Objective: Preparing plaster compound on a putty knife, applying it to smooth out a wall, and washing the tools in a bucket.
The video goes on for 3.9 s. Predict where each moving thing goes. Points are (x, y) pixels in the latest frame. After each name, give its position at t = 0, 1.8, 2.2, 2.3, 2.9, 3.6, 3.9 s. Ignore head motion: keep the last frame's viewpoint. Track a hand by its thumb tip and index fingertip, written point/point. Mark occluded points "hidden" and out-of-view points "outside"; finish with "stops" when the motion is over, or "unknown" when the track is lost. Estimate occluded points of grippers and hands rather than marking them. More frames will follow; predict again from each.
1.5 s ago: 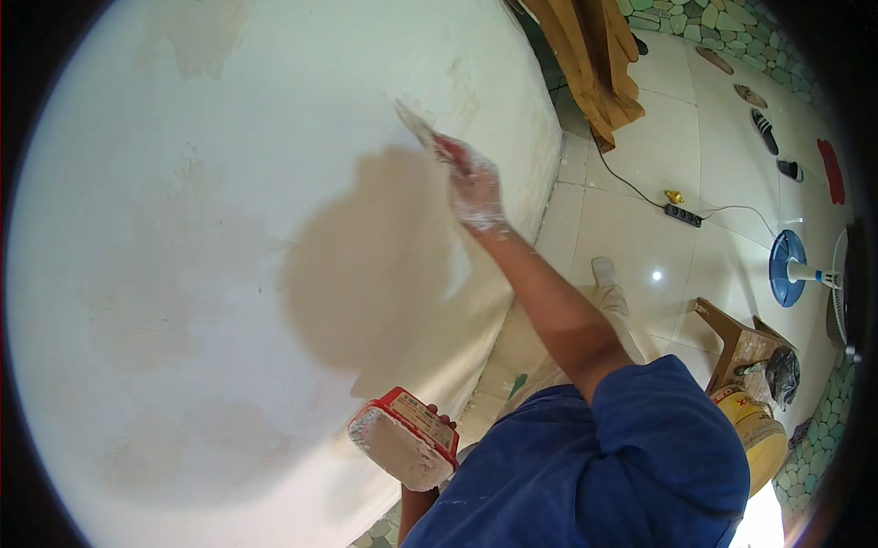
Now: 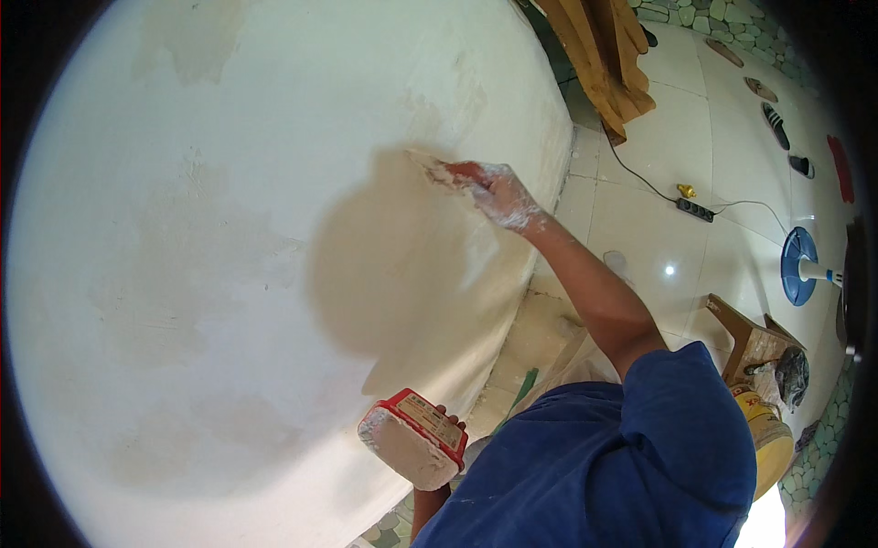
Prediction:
red putty knife: (442, 170) (403, 238) (444, 158) (435, 169) (479, 115) (427, 164) (436, 159)
red plastic plaster tub: (412, 438) (397, 447) (395, 458) (396, 460) (405, 442) (402, 429) (404, 442)
left hand: (396, 430)/(435, 405) (388, 441)/(416, 418) (384, 450)/(412, 428) (385, 451)/(414, 430) (394, 433)/(418, 407) (391, 422)/(415, 393) (391, 435)/(411, 406)
right hand: (474, 186)/(450, 166) (421, 243)/(409, 227) (446, 172)/(448, 173) (437, 184)/(437, 182) (477, 127)/(476, 132) (433, 175)/(428, 174) (429, 174)/(432, 172)

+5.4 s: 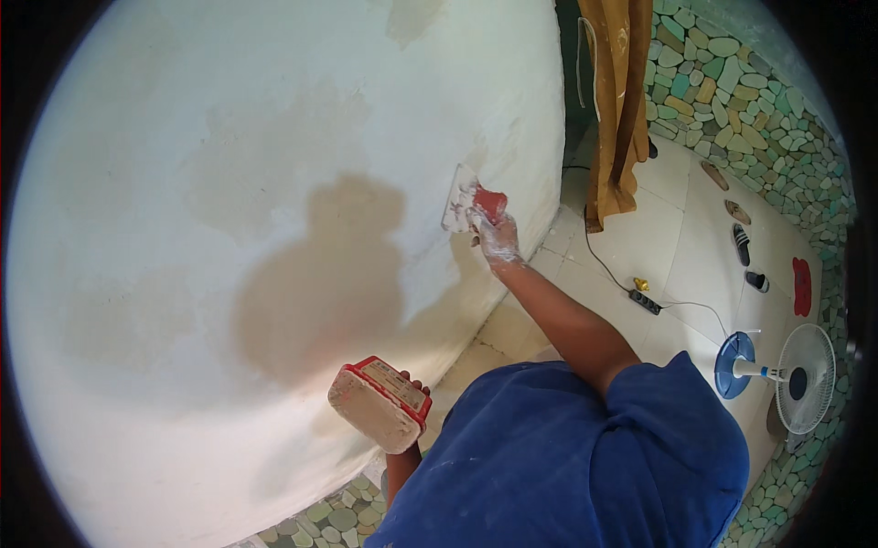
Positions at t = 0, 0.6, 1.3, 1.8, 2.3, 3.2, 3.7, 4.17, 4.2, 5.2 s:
red putty knife: (472, 203) (508, 169) (528, 166) (545, 152) (582, 131) (631, 141) (605, 71) stops
red plastic plaster tub: (379, 404) (376, 390) (405, 401) (462, 371) (589, 301) (574, 151) (611, 85) (608, 64) (608, 63) (608, 53)
left hand: (371, 396)/(388, 372) (371, 381)/(386, 357) (398, 391)/(417, 365) (455, 365)/(471, 335) (581, 294)/(590, 272) (571, 143)/(584, 145) (609, 83)/(602, 84) (605, 60)/(597, 62) (604, 59)/(596, 60) (603, 46)/(596, 50)
right hand: (471, 210)/(472, 212) (505, 176)/(504, 179) (529, 168)/(520, 169) (547, 160)/(542, 163) (592, 144)/(582, 143) (629, 141)/(628, 142) (604, 76)/(604, 72) (609, 82)/(605, 72) (610, 82)/(606, 72) (607, 75)/(601, 71)

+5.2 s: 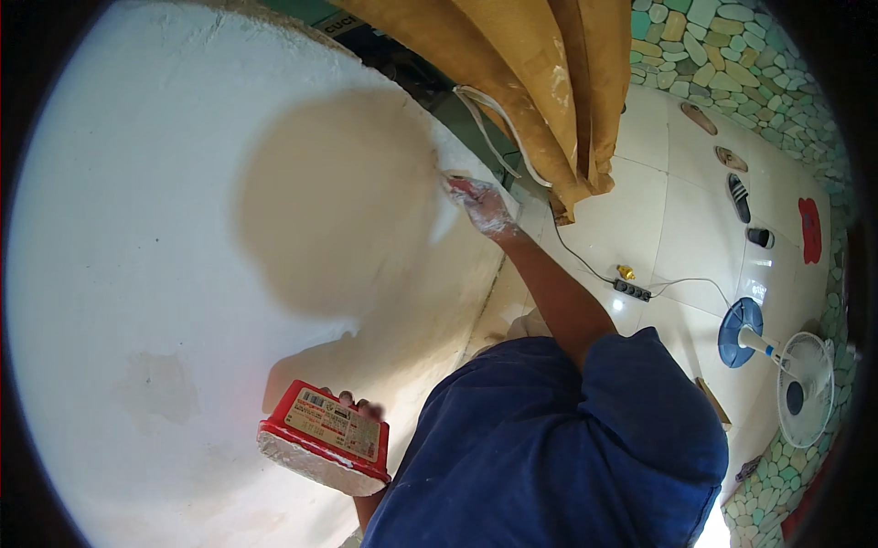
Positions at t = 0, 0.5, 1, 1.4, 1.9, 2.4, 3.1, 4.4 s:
red putty knife: (454, 184) (468, 163) (424, 177) (426, 177) (442, 171) (410, 189) (435, 180) (486, 199)
red plastic plaster tub: (324, 437) (314, 443) (297, 454) (294, 442) (301, 457) (310, 455) (316, 448) (333, 433)
left hand: (312, 432)/(321, 393) (308, 437)/(315, 401) (289, 447)/(293, 414) (291, 437)/(294, 404) (297, 452)/(299, 418) (311, 454)/(314, 415) (313, 448)/(321, 409) (331, 433)/(342, 396)
right hand: (449, 197)/(441, 185) (463, 174)/(463, 169) (416, 188)/(421, 177) (427, 188)/(431, 175) (435, 178)/(437, 174) (411, 201)/(412, 196) (427, 194)/(426, 196) (487, 200)/(484, 198)

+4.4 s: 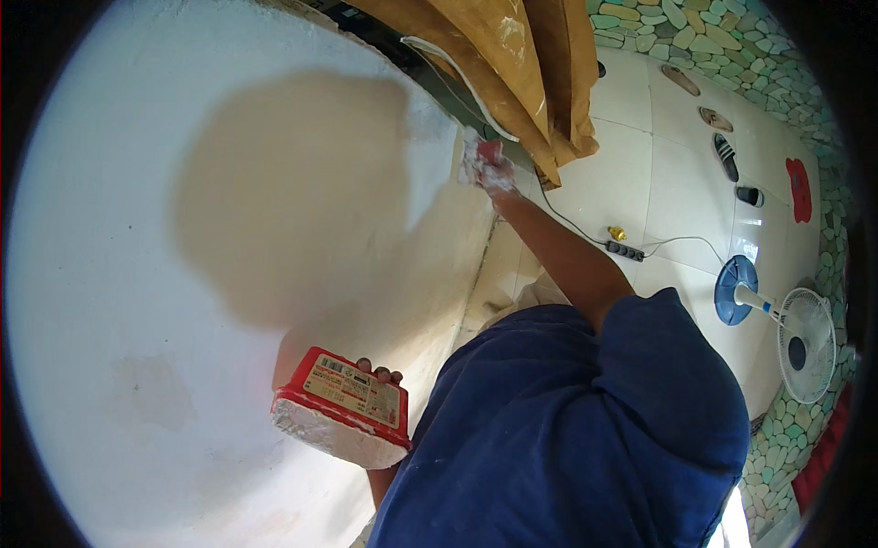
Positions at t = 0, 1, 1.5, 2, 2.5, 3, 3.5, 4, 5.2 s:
red putty knife: (477, 156) (477, 146) (447, 147) (478, 143) (450, 146) (466, 134) (431, 236) (384, 530) outside
red plastic plaster tub: (342, 407) (341, 415) (337, 416) (342, 414) (338, 418) (352, 403) (361, 415) (356, 499) (607, 543)
left hand: (339, 407)/(348, 364) (338, 416)/(346, 375) (335, 414)/(342, 375) (343, 415)/(349, 374) (339, 418)/(344, 378) (349, 402)/(356, 364) (344, 405)/(364, 382) (318, 500)/(331, 472) (598, 545)/(625, 534)
right hand: (479, 157)/(476, 156) (471, 156)/(468, 149) (445, 151)/(446, 147) (470, 149)/(470, 148) (447, 153)/(444, 146) (462, 139)/(462, 133) (426, 238)/(423, 216) (395, 539)/(389, 531) outside

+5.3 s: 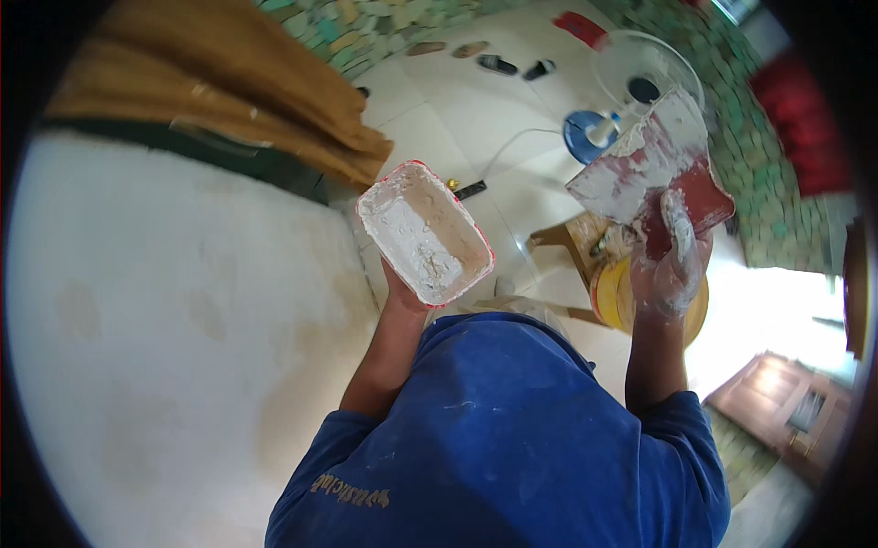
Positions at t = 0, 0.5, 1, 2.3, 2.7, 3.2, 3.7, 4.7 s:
red putty knife: (656, 173) (771, 344) (782, 436) (750, 426) (740, 421) (737, 408) (746, 408) (751, 418)
red plastic plaster tub: (424, 233) (651, 241) (731, 324) (691, 300) (669, 297) (658, 297) (668, 295) hidden
left hand: (385, 220)/(426, 194) (644, 201)/(653, 218) (739, 300)/(734, 316) (694, 286)/(696, 297) (670, 282)/(666, 290) (661, 278)/(652, 286) (676, 274)/(662, 278) (651, 285)/(647, 285)
right hand: (672, 210)/(675, 181) (770, 359)/(775, 352) (780, 444)/(783, 442) (753, 425)/(751, 432) (742, 420)/(740, 425) (739, 407)/(737, 412) (749, 407)/(747, 413) (754, 416)/(751, 425)

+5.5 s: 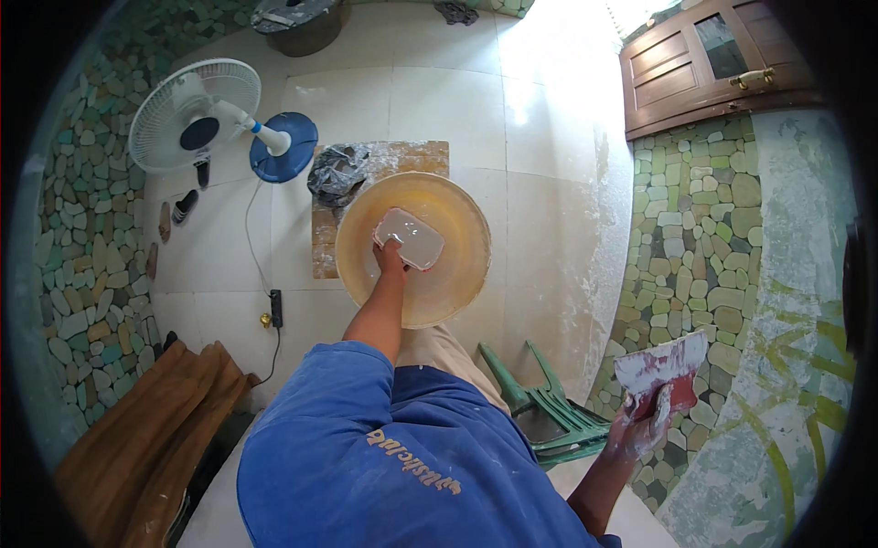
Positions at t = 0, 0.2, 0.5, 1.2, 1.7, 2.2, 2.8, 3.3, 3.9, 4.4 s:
red putty knife: (661, 374) (677, 384) (688, 402) (710, 387) (711, 382) (708, 395) (703, 398) (674, 392) (553, 363) (544, 371)
red plastic plaster tub: (407, 240) (409, 245) (407, 263) (430, 257) (444, 257) (460, 272) (477, 280) (470, 281) (505, 333) (530, 336)
left hand: (399, 243)/(387, 231) (397, 251)/(377, 238) (401, 269)/(364, 255) (437, 268)/(388, 244) (449, 272)/(404, 243) (467, 293)/(423, 256) (471, 303)/(443, 271) (457, 286)/(436, 268) (481, 328)/(472, 296) (517, 336)/(493, 298)
right hand: (666, 393)/(674, 374) (681, 404)/(689, 384) (693, 419)/(701, 398) (716, 404)/(719, 385) (715, 401)/(716, 383) (710, 419)/(717, 396) (708, 418)/(711, 398) (677, 403)/(676, 388) (565, 382)/(560, 362) (555, 382)/(552, 359)

